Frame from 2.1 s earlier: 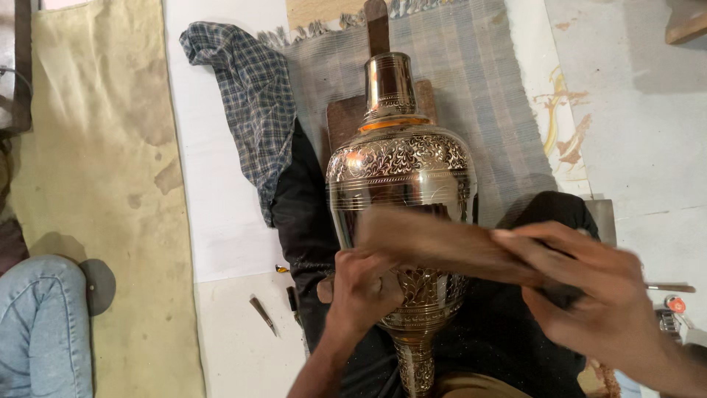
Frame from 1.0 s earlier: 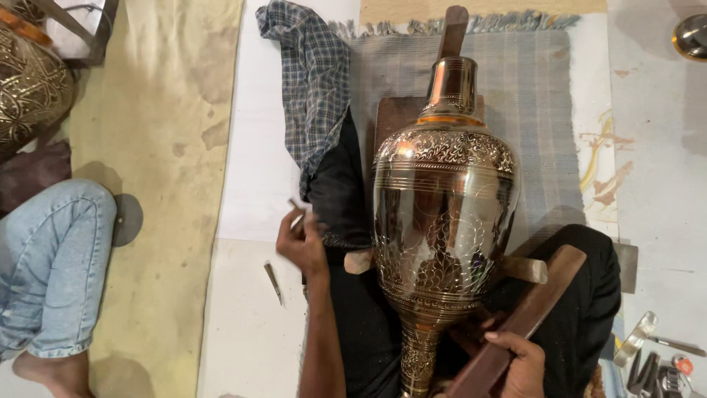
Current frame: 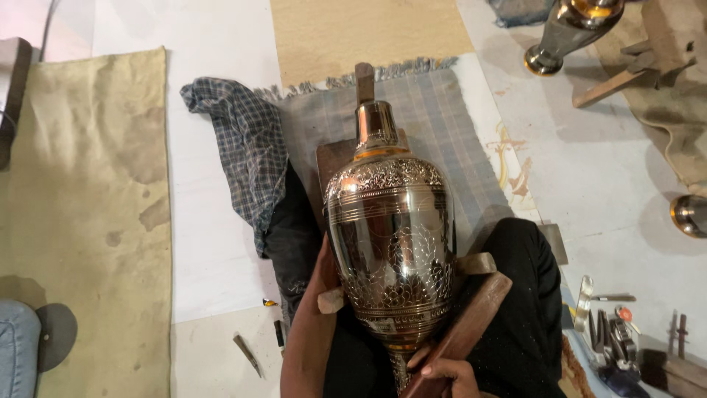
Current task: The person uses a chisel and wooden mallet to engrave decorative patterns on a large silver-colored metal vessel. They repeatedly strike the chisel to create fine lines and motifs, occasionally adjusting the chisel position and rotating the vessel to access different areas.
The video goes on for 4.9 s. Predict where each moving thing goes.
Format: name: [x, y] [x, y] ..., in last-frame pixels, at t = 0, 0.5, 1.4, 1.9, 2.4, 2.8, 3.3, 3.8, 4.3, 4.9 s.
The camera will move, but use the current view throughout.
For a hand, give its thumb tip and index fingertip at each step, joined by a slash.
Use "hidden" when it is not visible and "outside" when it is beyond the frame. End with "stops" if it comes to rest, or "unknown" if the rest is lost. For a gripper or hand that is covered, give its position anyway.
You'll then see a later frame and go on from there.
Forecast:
wooden mallet stick: [455, 343] [461, 344] [462, 360] [530, 277] [462, 288] [445, 261] [460, 236] [448, 235] [479, 300] [471, 300]
small metal chisel: hidden hidden hidden [241, 315] [375, 244] [379, 251] [397, 254] [415, 257] [433, 260] [430, 261]
left hand: [358, 214]/[361, 201] [337, 197]/[334, 183] [292, 220]/[292, 214] [255, 307]/[266, 311] [384, 250]/[380, 237] [374, 256]/[368, 241] [399, 257]/[381, 246] [378, 257]/[398, 241] [403, 253]/[439, 252] [404, 248]/[442, 254]
right hand: [417, 384]/[433, 363] [433, 372]/[441, 362] [447, 391]/[443, 376] [482, 333]/[484, 309] [464, 333]/[474, 291] [463, 301]/[473, 253] [478, 257]/[431, 229] [501, 270]/[474, 216] [488, 341]/[504, 304] [484, 339]/[497, 299]

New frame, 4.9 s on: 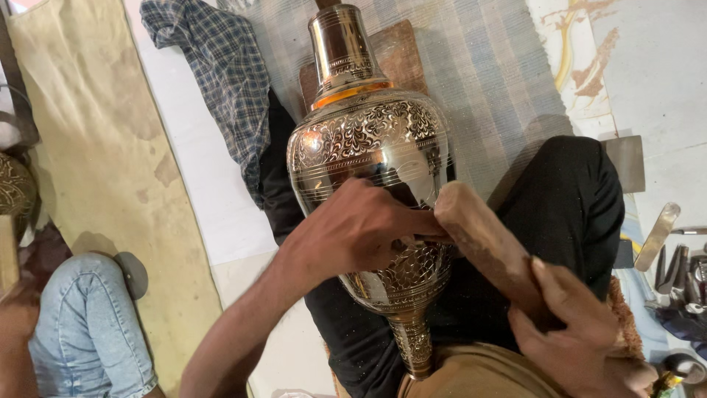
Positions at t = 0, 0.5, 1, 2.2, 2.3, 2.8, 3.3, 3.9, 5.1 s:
wooden mallet stick: [503, 260] [413, 210] [529, 220] [529, 202] [485, 206] [438, 174] [409, 198] [404, 214] [431, 218]
small metal chisel: [431, 238] [401, 223] [368, 207] [415, 200] [406, 201] [383, 208] [374, 222] [364, 239] hidden
left hand: [396, 221]/[446, 227] [363, 247]/[366, 221] [376, 212]/[369, 192] [368, 206]/[419, 186] [362, 223]/[406, 188] [363, 233]/[386, 196] [367, 243]/[367, 216] [357, 240]/[350, 228] [371, 248]/[386, 225]
right hand: [515, 306]/[537, 263] [520, 231]/[419, 193] [505, 287]/[540, 227] [528, 271]/[552, 206] [534, 269]/[537, 197] [510, 238]/[470, 176] [506, 240]/[437, 173] [476, 261]/[444, 197] [509, 251]/[464, 192]

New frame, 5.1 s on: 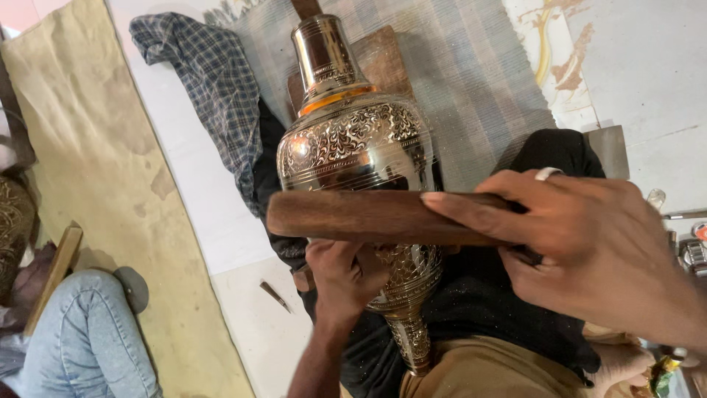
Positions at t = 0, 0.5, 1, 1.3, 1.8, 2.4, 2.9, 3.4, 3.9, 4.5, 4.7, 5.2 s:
wooden mallet stick: [420, 218] [475, 245] [508, 254] [519, 239] [506, 215] [391, 226] [426, 227] [399, 185] [411, 203] [429, 203] [422, 192] [424, 194]
small metal chisel: hidden hidden [412, 224] [416, 228] [408, 222] hidden hidden [338, 236] [364, 229] hidden hidden hidden
left hand: [365, 250]/[378, 226] [377, 238]/[429, 223] [370, 230]/[421, 209] [368, 234]/[420, 213] [366, 241]/[405, 211] [351, 259]/[354, 243] [364, 250]/[357, 242] [351, 239]/[330, 231] [362, 229]/[358, 218] [361, 233]/[357, 212] [364, 237]/[368, 216] [369, 228]/[388, 213]
right hand: [498, 247]/[449, 191] [506, 290]/[525, 240] [503, 296]/[528, 252] [514, 293]/[541, 243] [521, 279]/[522, 218] [515, 252]/[425, 207] [449, 251]/[345, 241] [454, 244]/[430, 170] [481, 254]/[461, 192] [476, 238]/[375, 192] [472, 214]/[388, 158] [506, 240]/[469, 177]

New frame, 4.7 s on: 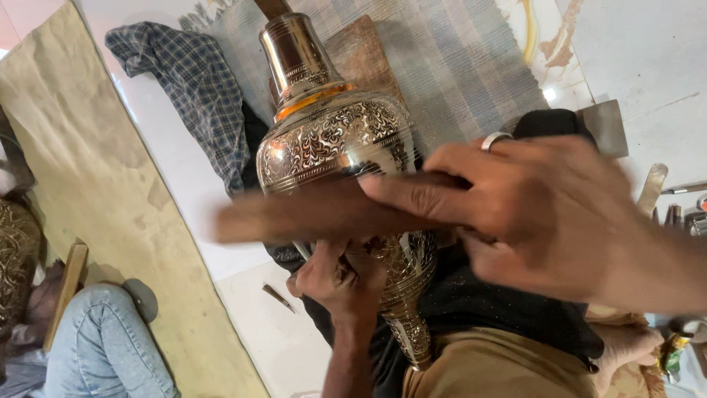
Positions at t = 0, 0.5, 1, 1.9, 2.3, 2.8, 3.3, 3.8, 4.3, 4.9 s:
wooden mallet stick: [398, 205] [405, 200] [489, 233] [542, 267] [494, 235] [499, 204] [496, 245] [516, 242] [437, 175] [363, 234]
small metal chisel: hidden hidden [410, 231] [421, 243] [412, 226] [385, 221] [401, 225] [402, 234] [359, 227] hidden
left hand: [351, 245]/[354, 224] [355, 237]/[372, 221] [374, 244]/[412, 218] [382, 231]/[428, 232] [366, 232]/[412, 216] [351, 241]/[378, 214] [347, 237]/[397, 213] [373, 244]/[406, 225] [337, 248]/[352, 221] [326, 266]/[305, 249]
right hand: [454, 222]/[356, 174] [494, 242]/[450, 181] [511, 289]/[522, 232] [493, 291]/[517, 264] [510, 282]/[527, 234] [527, 266]/[526, 196] [514, 299]/[523, 243] [520, 281]/[541, 230] [501, 241]/[449, 179] [432, 261]/[320, 214]

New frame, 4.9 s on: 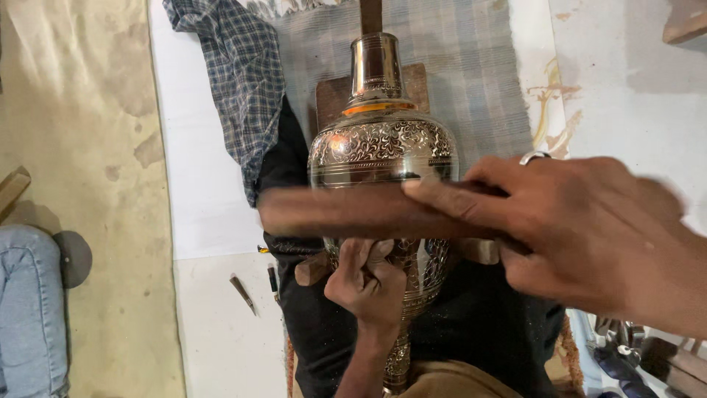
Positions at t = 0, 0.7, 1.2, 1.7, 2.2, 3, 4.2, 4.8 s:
wooden mallet stick: [442, 210] [414, 214] [466, 216] [501, 226] [522, 239] [518, 253] [474, 203] [465, 176]
small metal chisel: hidden hidden hidden [408, 199] [438, 200] [453, 220] hidden [404, 209]
left hand: [367, 244]/[359, 220] [372, 233]/[358, 222] [377, 245]/[376, 223] [402, 206]/[420, 202] [397, 210]/[440, 184] [416, 212]/[464, 212] [386, 220]/[403, 196] [388, 215]/[404, 198]
right hand: [495, 248]/[412, 182] [490, 240]/[395, 193] [494, 246]/[389, 199] [486, 293]/[508, 231] [515, 297]/[543, 245] [509, 292]/[536, 255] [541, 247]/[500, 171] [509, 241]/[502, 167]

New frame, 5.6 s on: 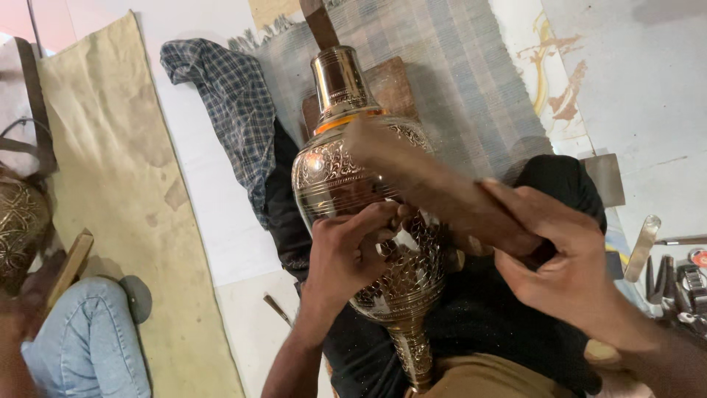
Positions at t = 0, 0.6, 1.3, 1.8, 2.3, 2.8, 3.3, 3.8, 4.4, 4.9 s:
wooden mallet stick: [451, 196] [514, 266] [518, 245] [548, 239] [470, 198] [426, 205] [390, 194] [484, 211] [487, 201] [402, 198]
small metal chisel: [398, 216] [395, 198] [430, 217] [426, 218] [392, 204] [396, 204] [400, 204] [404, 205] [405, 209] hidden
left hand: [369, 240]/[389, 210] [389, 210]/[407, 188] [403, 215]/[440, 208] [401, 210]/[432, 207] [375, 226]/[393, 205] [358, 241]/[347, 215] [364, 235]/[352, 209] [375, 214]/[407, 198] [378, 222]/[407, 203] [351, 229]/[357, 207]
right hand: [498, 248]/[479, 185] [499, 317]/[525, 264] [496, 299]/[525, 249] [502, 286]/[533, 238] [502, 253]/[497, 179] [480, 232]/[379, 179] [490, 233]/[391, 175] [508, 274]/[506, 211] [506, 264]/[510, 196] [480, 228]/[415, 160]

